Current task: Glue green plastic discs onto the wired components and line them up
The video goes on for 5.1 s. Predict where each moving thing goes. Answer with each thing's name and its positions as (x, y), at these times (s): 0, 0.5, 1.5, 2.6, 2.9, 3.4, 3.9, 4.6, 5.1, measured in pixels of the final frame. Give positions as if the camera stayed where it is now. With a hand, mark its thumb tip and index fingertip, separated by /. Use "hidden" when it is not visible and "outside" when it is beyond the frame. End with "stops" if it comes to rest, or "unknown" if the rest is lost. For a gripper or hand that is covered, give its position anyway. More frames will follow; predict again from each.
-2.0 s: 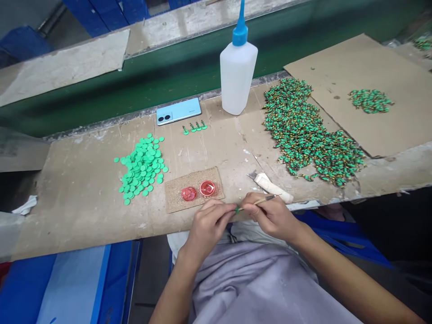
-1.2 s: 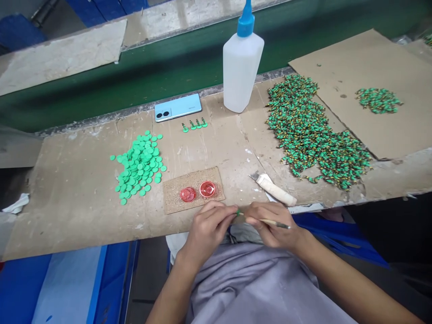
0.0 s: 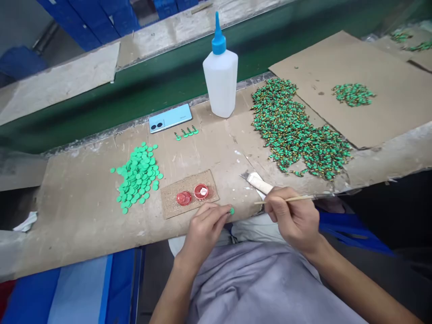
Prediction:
thin wooden glue brush: (287, 200) (306, 214) (265, 203) (258, 226) (254, 229) (249, 221) (243, 216) (255, 204) (246, 222)
right hand: (269, 201)/(266, 212) (285, 213)/(281, 224) (253, 203)/(248, 208) (243, 215)/(239, 219) (240, 216)/(239, 223) (236, 209)/(238, 222) (235, 208)/(237, 222) (242, 207)/(237, 215) (236, 212)/(238, 223)

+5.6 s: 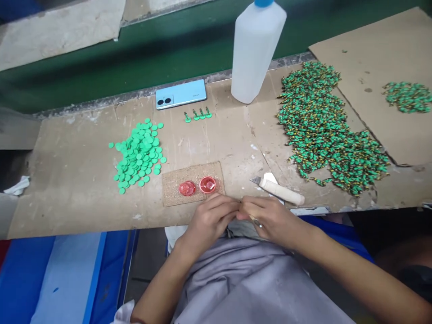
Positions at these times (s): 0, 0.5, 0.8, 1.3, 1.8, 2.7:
thin wooden glue brush: (254, 220) (266, 205) (266, 207) (258, 220) (256, 215) (296, 211)
green disc with small component attached: (242, 210) (241, 210) hidden hidden hidden (257, 259)
left hand: (238, 211)/(244, 212) (238, 212)/(244, 209) (238, 212)/(244, 209) (237, 211)/(243, 210) (237, 212)/(243, 211) (259, 260)/(258, 248)
right hand: (244, 210)/(243, 224) (255, 206)/(254, 217) (249, 208)/(247, 218) (245, 210)/(246, 225) (243, 209)/(243, 222) (276, 210)/(271, 216)

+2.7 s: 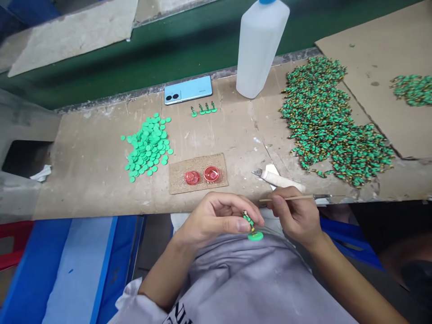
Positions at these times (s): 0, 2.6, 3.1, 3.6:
green disc with small component attached: (253, 230) (193, 111) (196, 112) (199, 113)
left hand: (255, 228)/(255, 223) (196, 110)/(194, 108) (209, 109)/(207, 105) (212, 100)/(208, 101)

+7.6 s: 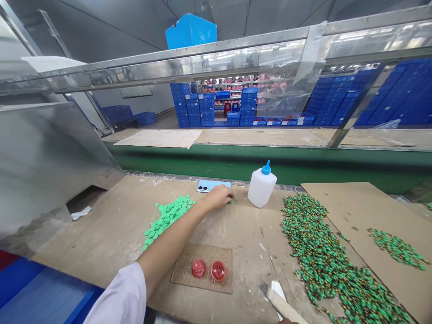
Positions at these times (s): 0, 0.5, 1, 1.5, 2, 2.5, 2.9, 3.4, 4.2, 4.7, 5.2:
thin wooden glue brush: hidden hidden hidden outside outside outside (266, 258) (244, 258) (237, 263) stops
green plastic disc: hidden hidden hidden hidden (251, 312) (248, 323) (244, 320) outside (245, 322) stops
left hand: (235, 200)/(233, 198) (190, 212)/(193, 204) (188, 233)/(190, 234) (222, 315)/(232, 315) (247, 321)/(253, 310) outside/(252, 319) outside/(247, 322) outside (245, 323)/outside stops

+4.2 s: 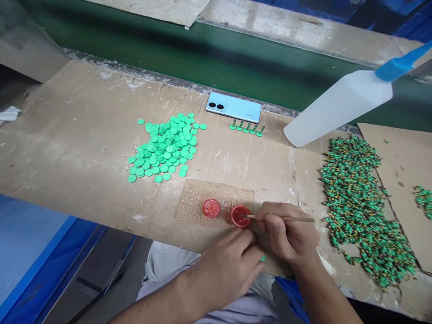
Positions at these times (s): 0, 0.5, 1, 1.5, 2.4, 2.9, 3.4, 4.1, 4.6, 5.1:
thin wooden glue brush: (280, 219) (279, 219) (277, 218) (289, 220) (341, 296) (332, 292) (323, 289) (317, 291) (301, 222) (278, 219)
right hand: (265, 214)/(257, 223) (265, 214)/(256, 224) (263, 213)/(255, 221) (274, 215)/(263, 224) (331, 286)/(311, 283) unknown

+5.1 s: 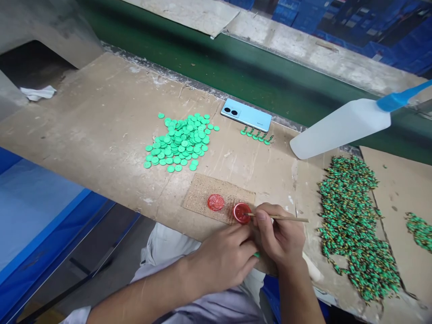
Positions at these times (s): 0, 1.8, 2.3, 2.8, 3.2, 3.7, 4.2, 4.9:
thin wooden glue brush: (277, 217) (348, 308) (329, 302) (312, 296) (301, 292) (331, 300) outside outside
left hand: (259, 257)/(259, 253) (258, 254)/(257, 255) (259, 254)/(258, 255) (258, 254)/(258, 256) (259, 255)/(258, 257) (257, 250)/(263, 252) (308, 267)/(320, 271) (372, 268)/(367, 263)
right hand: (259, 211)/(253, 216) (330, 291)/(309, 283) unknown

